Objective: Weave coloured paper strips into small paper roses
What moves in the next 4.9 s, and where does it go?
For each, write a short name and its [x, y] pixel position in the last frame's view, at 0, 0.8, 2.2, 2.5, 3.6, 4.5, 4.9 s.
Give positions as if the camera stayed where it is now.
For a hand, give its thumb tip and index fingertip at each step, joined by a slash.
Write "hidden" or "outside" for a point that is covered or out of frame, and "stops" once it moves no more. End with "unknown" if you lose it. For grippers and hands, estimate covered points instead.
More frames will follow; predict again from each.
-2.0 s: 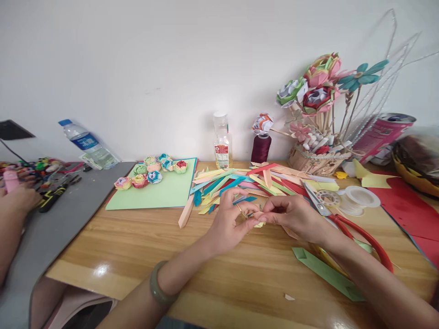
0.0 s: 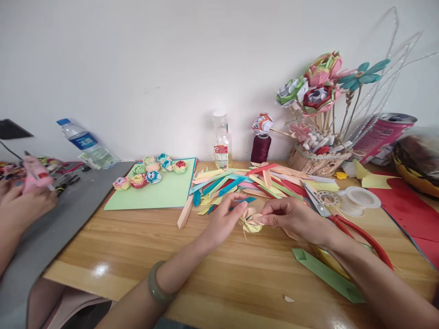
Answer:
yellow, peach and teal paper rose: [251, 222] [250, 210] [244, 199] [245, 200] [248, 207] [253, 211] [246, 199]
left hand: [247, 202]/[249, 200] [256, 211]/[255, 200] [247, 204]/[241, 192] [245, 210]/[241, 189] [246, 218]/[243, 179] [246, 203]/[252, 200] [239, 202]/[241, 191]
right hand: [256, 218]/[260, 225] [256, 215]/[266, 221] [259, 220]/[255, 218] [259, 215]/[264, 209] [255, 215]/[253, 191] [267, 219]/[255, 189] [263, 211]/[259, 186]

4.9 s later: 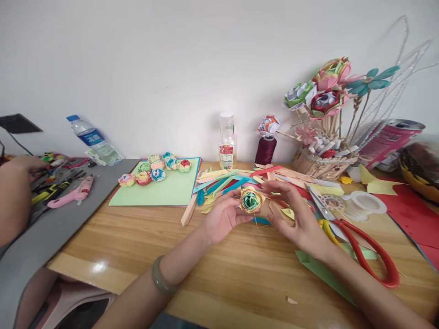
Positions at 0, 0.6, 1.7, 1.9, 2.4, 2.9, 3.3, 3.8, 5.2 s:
yellow, peach and teal paper rose: [251, 200] [251, 208] [252, 221] [247, 216] [249, 216] [248, 204] [249, 202] [253, 204] [253, 206]
left hand: [244, 202]/[247, 192] [245, 197]/[246, 198] [252, 208]/[259, 211] [245, 201]/[254, 206] [242, 196]/[261, 203] [247, 199]/[250, 189] [251, 205]/[251, 190] [254, 211]/[257, 196] [256, 216]/[257, 201]
right hand: [268, 212]/[265, 187] [260, 215]/[255, 197] [266, 206]/[258, 194] [266, 204]/[258, 196] [262, 218]/[253, 215] [262, 209]/[260, 212] [260, 208]/[260, 211] [260, 211]/[267, 216] [260, 209]/[260, 211]

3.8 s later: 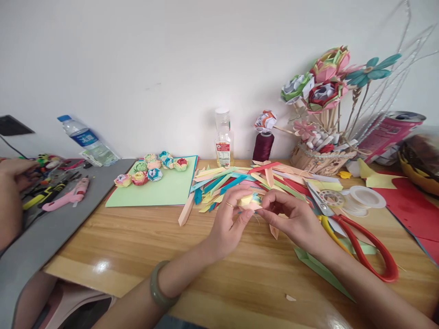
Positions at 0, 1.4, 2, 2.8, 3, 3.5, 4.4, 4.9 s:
left hand: [251, 209]/[254, 193] [253, 214]/[254, 199] [251, 212]/[251, 198] [255, 215]/[255, 200] [254, 213]/[253, 198] [254, 212]/[253, 198] [254, 211]/[254, 196] [255, 212]/[256, 208]
right hand: [257, 209]/[265, 214] [257, 207]/[257, 209] [259, 208]/[254, 206] [258, 208]/[255, 214] [261, 207]/[254, 212] [259, 207]/[255, 213] [258, 205]/[258, 214] [259, 210]/[259, 216]

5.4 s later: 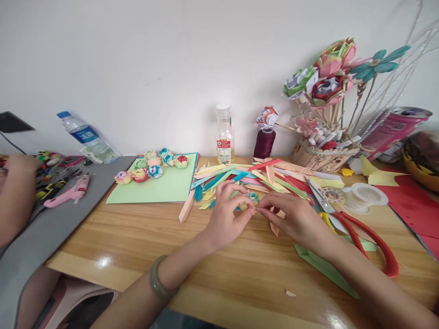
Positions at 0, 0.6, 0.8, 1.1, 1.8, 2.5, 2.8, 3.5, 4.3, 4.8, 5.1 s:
left hand: [254, 207]/[253, 210] [252, 208]/[255, 213] [252, 208]/[254, 213] [251, 206]/[252, 209] [252, 204]/[251, 195] [254, 207]/[267, 193] [255, 210]/[269, 193] [257, 212]/[270, 195] [255, 210]/[268, 191] [254, 209]/[266, 190] [256, 213]/[269, 197]

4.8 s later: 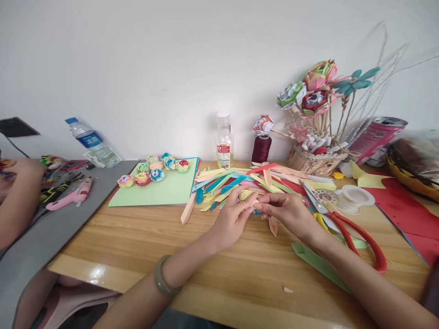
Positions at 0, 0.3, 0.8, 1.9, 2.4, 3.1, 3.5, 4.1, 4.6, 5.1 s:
yellow, peach and teal paper rose: [249, 199] [253, 202] [251, 207] [253, 223] [246, 217] [247, 223] [249, 223] [246, 211] stops
left hand: [252, 209]/[264, 192] [254, 213]/[266, 198] [251, 212]/[259, 199] [251, 205]/[254, 205] [240, 192]/[255, 209] [242, 195]/[256, 215] [244, 199]/[261, 218] [240, 194]/[260, 201] [239, 195]/[253, 197] [241, 197]/[257, 192]
right hand: [255, 207]/[255, 211] [254, 209]/[259, 214] [259, 213]/[256, 215] [258, 216]/[257, 216] [261, 202]/[255, 205] [250, 209]/[249, 216] [251, 207]/[253, 214] [261, 195]/[261, 197] [256, 199]/[248, 200] [262, 205]/[252, 202]

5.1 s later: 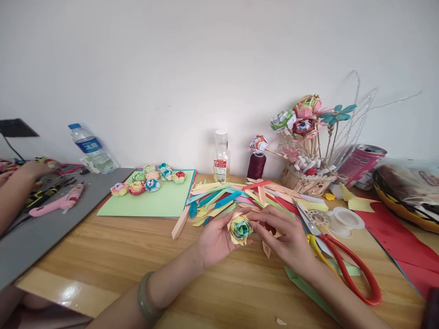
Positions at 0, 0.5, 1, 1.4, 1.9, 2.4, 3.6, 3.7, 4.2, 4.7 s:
yellow, peach and teal paper rose: [239, 228] [243, 231] [245, 235] [244, 216] [239, 209] [243, 212] [241, 216] stops
left hand: [234, 212]/[250, 208] [236, 210]/[254, 216] [239, 214]/[247, 229] [242, 216]/[242, 201] [242, 217]/[237, 200] [245, 224]/[241, 198] [247, 228]/[243, 203] [247, 228]/[244, 203] [249, 228]/[237, 205] [251, 228]/[238, 208]
right hand: [254, 222]/[244, 219] [257, 224]/[248, 221] [258, 223]/[249, 216] [255, 215]/[251, 215] [250, 217]/[246, 211] [247, 222]/[253, 217] [250, 219]/[252, 218] [250, 219]/[251, 219] [247, 228]/[250, 229] [249, 228]/[246, 230]

